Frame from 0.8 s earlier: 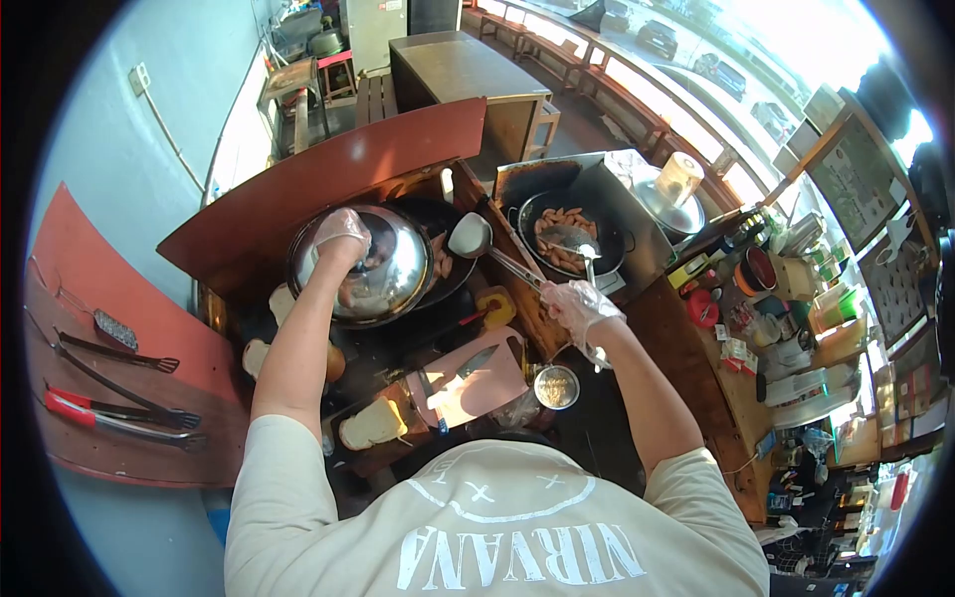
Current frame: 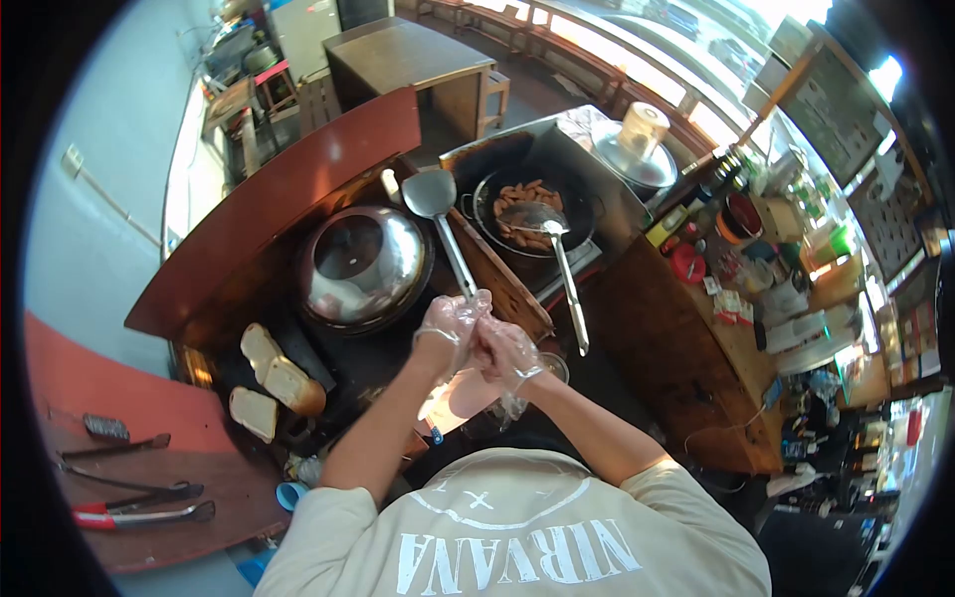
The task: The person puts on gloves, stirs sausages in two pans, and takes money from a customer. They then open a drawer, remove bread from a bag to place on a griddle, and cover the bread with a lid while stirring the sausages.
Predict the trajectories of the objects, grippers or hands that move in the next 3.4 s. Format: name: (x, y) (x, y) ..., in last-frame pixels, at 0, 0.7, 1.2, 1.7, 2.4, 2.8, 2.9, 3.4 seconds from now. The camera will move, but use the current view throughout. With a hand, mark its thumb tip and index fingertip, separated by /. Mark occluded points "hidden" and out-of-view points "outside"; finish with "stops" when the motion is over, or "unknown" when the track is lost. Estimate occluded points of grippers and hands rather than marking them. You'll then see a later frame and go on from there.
metal wok spatula: (446, 239) (494, 200) (511, 214) (549, 237) (520, 197) (562, 244) (568, 238) (529, 183)
long-handled mesh strainer: (560, 251) (569, 245) (623, 193) (639, 198) (628, 191) (641, 207) (641, 207) (636, 196)
batch of fried sausage pieces: (528, 213) (528, 213) (528, 213) (555, 215) (586, 203) (598, 214) (602, 212) (597, 196)
left hand: (478, 301)/(479, 306) (479, 233)/(475, 226) (494, 231)/(489, 231) (536, 247)/(537, 248) (504, 216)/(500, 221) (539, 252)/(543, 255) (544, 251)/(550, 252) (511, 200)/(506, 203)
right hand: (485, 314)/(487, 343) (577, 333)/(583, 335) (637, 255)/(637, 268) (649, 234)/(656, 240) (641, 228)/(647, 237) (656, 240)/(661, 241) (655, 238)/(662, 240) (645, 222)/(654, 226)

